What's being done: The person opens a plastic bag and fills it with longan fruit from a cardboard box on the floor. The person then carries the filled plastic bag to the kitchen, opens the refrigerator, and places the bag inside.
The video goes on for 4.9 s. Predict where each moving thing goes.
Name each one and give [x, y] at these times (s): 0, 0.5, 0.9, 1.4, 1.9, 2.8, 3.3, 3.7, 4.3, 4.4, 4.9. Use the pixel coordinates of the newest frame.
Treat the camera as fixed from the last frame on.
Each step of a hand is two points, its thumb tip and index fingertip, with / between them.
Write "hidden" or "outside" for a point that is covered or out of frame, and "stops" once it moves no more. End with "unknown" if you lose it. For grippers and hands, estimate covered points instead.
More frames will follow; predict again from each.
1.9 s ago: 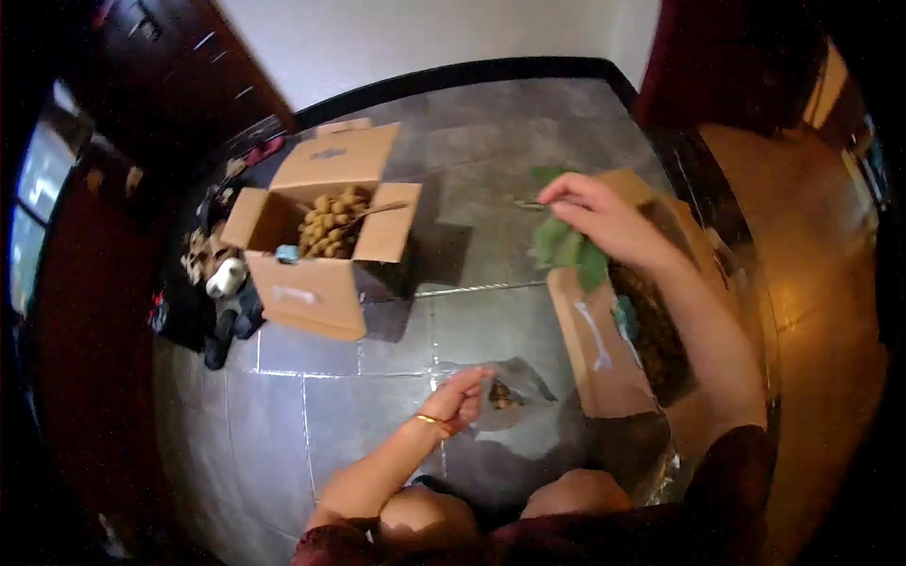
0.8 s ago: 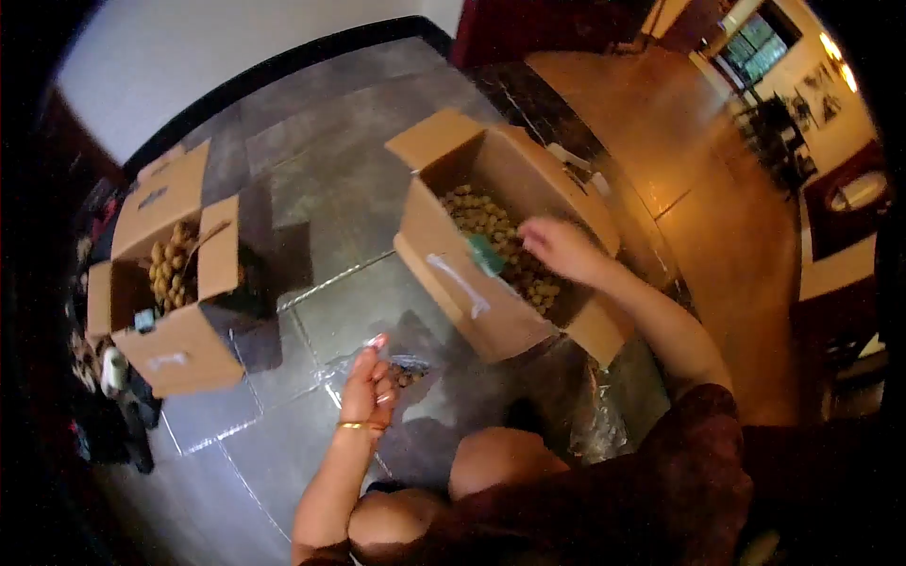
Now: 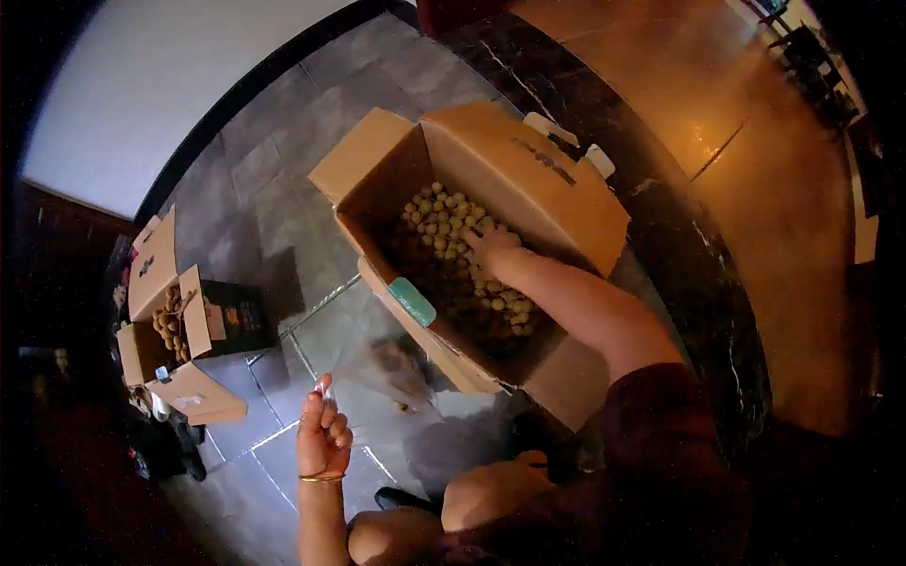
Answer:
clear plastic bag: [385, 385] [380, 388] [378, 395] [374, 407] [381, 410] [357, 421] [336, 417] [339, 401] [371, 383] [373, 381] [378, 384]
handful of loose longans: hidden hidden hidden hidden hidden [443, 349] [365, 409] hidden hidden hidden hidden
left hand: [312, 395]/[325, 380] [310, 401]/[323, 386] [316, 407]/[333, 395] [317, 417]/[334, 406] [323, 412]/[342, 401] [316, 413]/[334, 393] [306, 418]/[323, 397] [297, 403]/[312, 379] [312, 391]/[326, 371] [315, 388]/[330, 369] [321, 387]/[336, 369]
right hand: [477, 268]/[470, 230] [514, 300]/[490, 283] [512, 317]/[510, 300] [520, 323]/[526, 308] [525, 315]/[515, 302] [408, 320]/[409, 309] [346, 401]/[346, 400] [366, 434]/[355, 428] [420, 229]/[425, 185] [423, 227]/[429, 188] [446, 236]/[458, 222]

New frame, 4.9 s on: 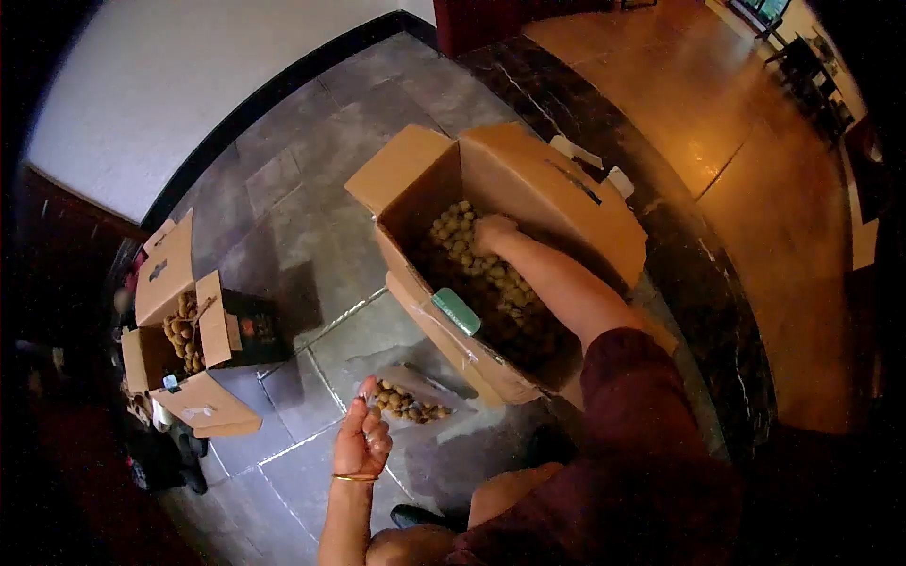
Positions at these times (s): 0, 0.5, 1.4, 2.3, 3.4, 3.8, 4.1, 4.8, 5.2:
clear plastic bag: [413, 396] [406, 407] [413, 408] [413, 410] [408, 422] [407, 417] [407, 421] [398, 426] [387, 429]
longan bunch with leafy stem: hidden [458, 232] [468, 241] [473, 239] [500, 269] [486, 266] [486, 266] [508, 242] [402, 421]
left hand: [355, 400]/[368, 381] [351, 414]/[365, 394] [356, 411]/[371, 392] [358, 412]/[373, 396] [362, 413]/[377, 393] [363, 408]/[380, 391] [361, 413]/[378, 395] [339, 416]/[357, 394] [336, 414]/[354, 391]
right hand: [473, 253]/[483, 239] [467, 264]/[482, 235] [489, 234]/[511, 236] [514, 260]/[517, 237] [537, 290]/[545, 279] [563, 304]/[542, 242] [512, 264]/[478, 228] [559, 243]/[550, 224] [506, 421]/[484, 364]

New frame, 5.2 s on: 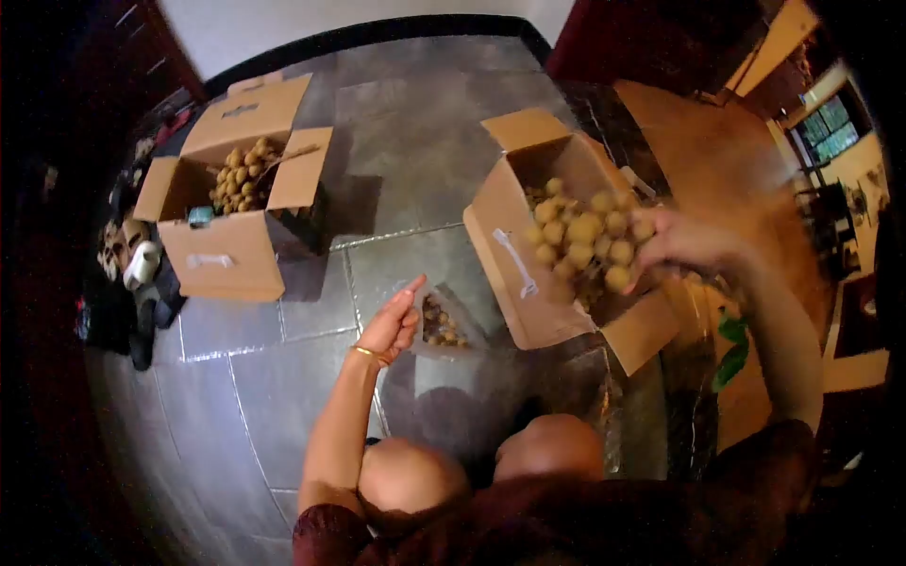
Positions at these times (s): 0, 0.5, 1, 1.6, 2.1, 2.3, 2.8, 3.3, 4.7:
clear plastic bag: [446, 323] [426, 330] [419, 338] [410, 320] [416, 329] [413, 322] [405, 322] stops
longan bunch with leafy stem: [587, 241] [450, 352] [435, 332] [460, 331] [470, 314] [467, 300] [428, 350] [423, 358] [427, 290]
left hand: [409, 291]/[423, 281] [413, 318]/[432, 305] [413, 308]/[429, 291] [384, 298]/[401, 284] [402, 308]/[410, 287] [392, 300]/[405, 283] [404, 308]/[410, 286] [389, 316]/[388, 289] [401, 319]/[385, 305]
right hand: [639, 265]/[617, 241] [482, 359]/[490, 368] [457, 353]/[464, 358] [503, 352]/[510, 363] [517, 332]/[517, 349] [508, 328]/[499, 336] [440, 372]/[431, 364] [454, 367]/[448, 353] [451, 299]/[446, 297]

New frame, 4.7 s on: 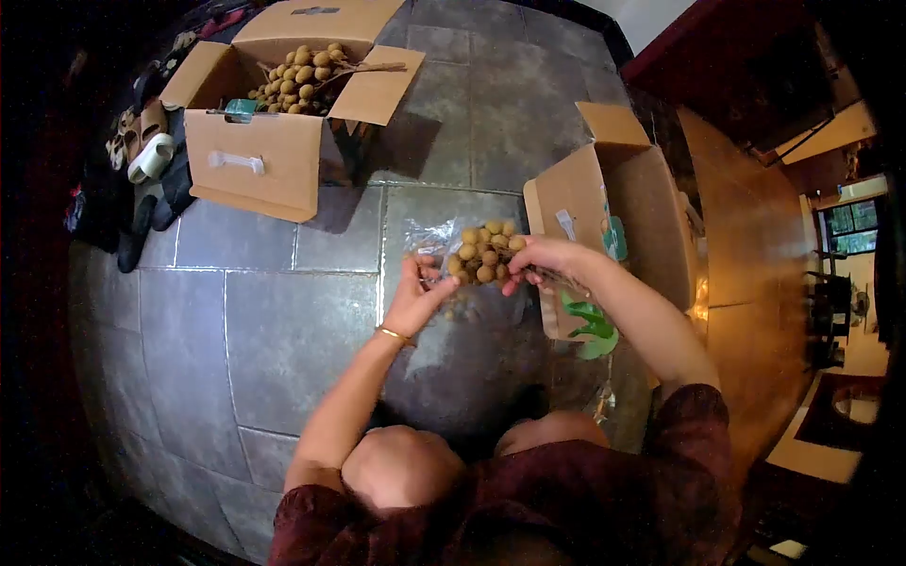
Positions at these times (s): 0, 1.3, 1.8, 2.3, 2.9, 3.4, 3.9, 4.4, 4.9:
clear plastic bag: [446, 276] [422, 262] [412, 265] [454, 276] [444, 298] [461, 286] [507, 317] [516, 312] [519, 276]
longan bunch with leafy stem: [487, 253] [426, 261] [418, 262] [408, 278] [409, 302] [469, 284] [507, 331] [516, 322] [523, 282]
left hand: [449, 277]/[432, 257] [464, 269]/[467, 270] [456, 279]/[472, 274] [416, 267]/[424, 257] [397, 267]/[404, 269] [417, 234]/[422, 233] [478, 277]/[472, 264] [483, 253]/[481, 262] [467, 230]/[468, 238]
right hand: [511, 270]/[502, 266] [452, 318]/[448, 315] [451, 301]/[448, 275] [412, 284]/[399, 254] [411, 306]/[407, 277] [470, 331]/[471, 325] [642, 255]/[638, 255] [612, 249]/[605, 233] [586, 237]/[590, 219]

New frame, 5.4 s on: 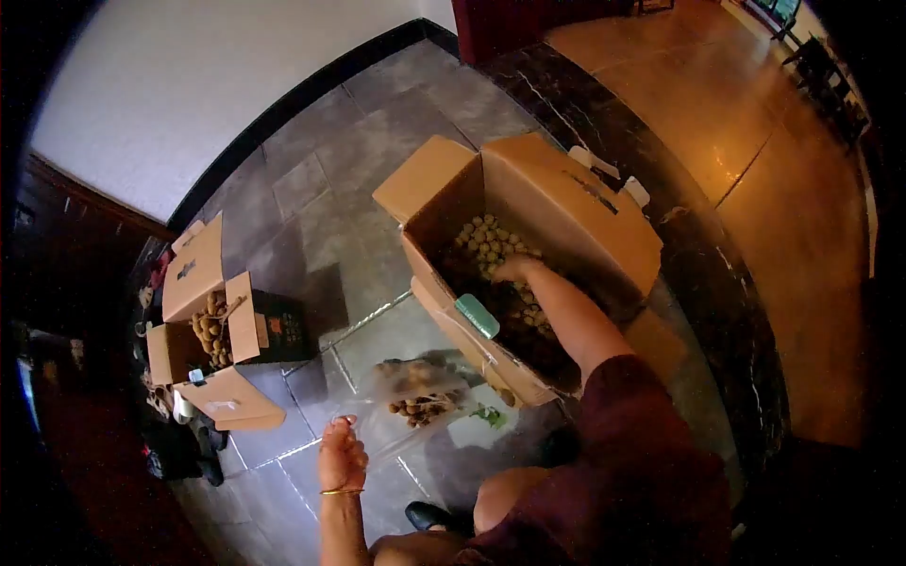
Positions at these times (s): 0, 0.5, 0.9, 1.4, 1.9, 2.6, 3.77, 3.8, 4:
clear plastic bag: [413, 405] [420, 409] [424, 418] [425, 428] [423, 429] [417, 434] [377, 450] [375, 453] [356, 433]
longan bunch with leafy stem: [419, 409] [424, 413] [425, 425] [424, 434] [419, 435] [410, 437] hidden hidden hidden
longan bunch with leafy stem: [495, 250] [493, 252] [475, 226] [521, 273] [502, 258] [509, 231] [415, 414] stops
left hand: [340, 421]/[350, 422] [361, 426]/[369, 432] [365, 430]/[373, 435] [370, 435]/[378, 440] [366, 434]/[376, 440] [357, 424]/[384, 419] [336, 420]/[365, 408] [338, 420]/[366, 409] [373, 421]/[384, 407]
right hand: [494, 281]/[503, 276] [499, 279]/[510, 271] [474, 250]/[490, 225] [569, 286]/[575, 276] [544, 274]/[523, 248] [557, 243]/[545, 211] [426, 427]/[413, 404] [423, 429]/[412, 406] [402, 424]/[394, 411]

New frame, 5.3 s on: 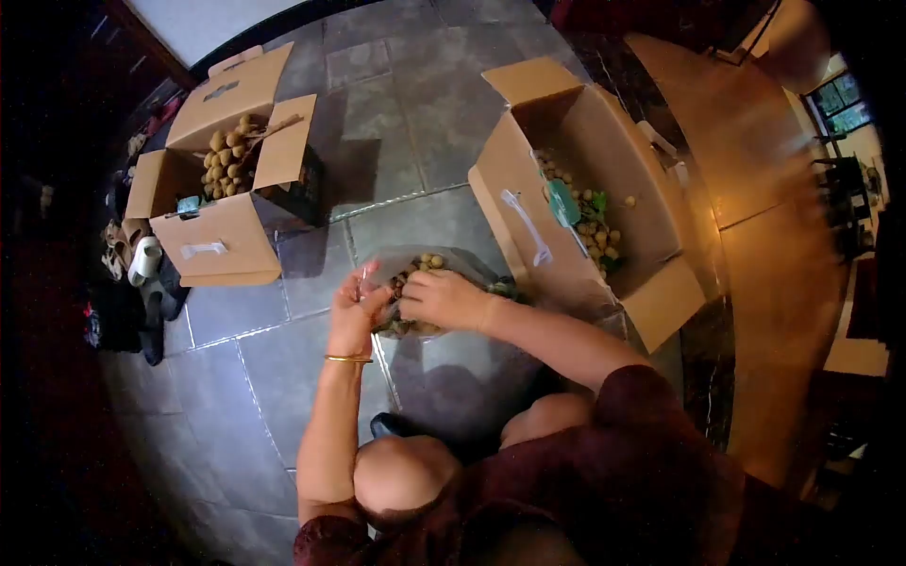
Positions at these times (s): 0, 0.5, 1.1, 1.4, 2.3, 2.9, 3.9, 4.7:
clear plastic bag: [425, 294] [423, 303] [417, 292] [438, 308] [446, 301] stops
longan bunch with leafy stem: [420, 283] [416, 296] [411, 302] [439, 300] stops
longan bunch with twigs: hidden hidden hidden hidden [602, 204] [602, 204] [615, 220] [562, 188]
left hand: [387, 289]/[378, 265] [368, 275]/[382, 279] [359, 282]/[376, 285] [377, 282]/[388, 287] [390, 278]/[399, 284] [399, 271]/[408, 279] [394, 285]/[402, 291] [399, 283]/[409, 288]
right hand: [416, 315]/[415, 307] [446, 342]/[443, 332] [485, 242]/[486, 234] [451, 272]/[456, 278] [617, 167]/[602, 159] [577, 229]/[565, 208] [603, 192]/[619, 194] [545, 171]/[572, 153]

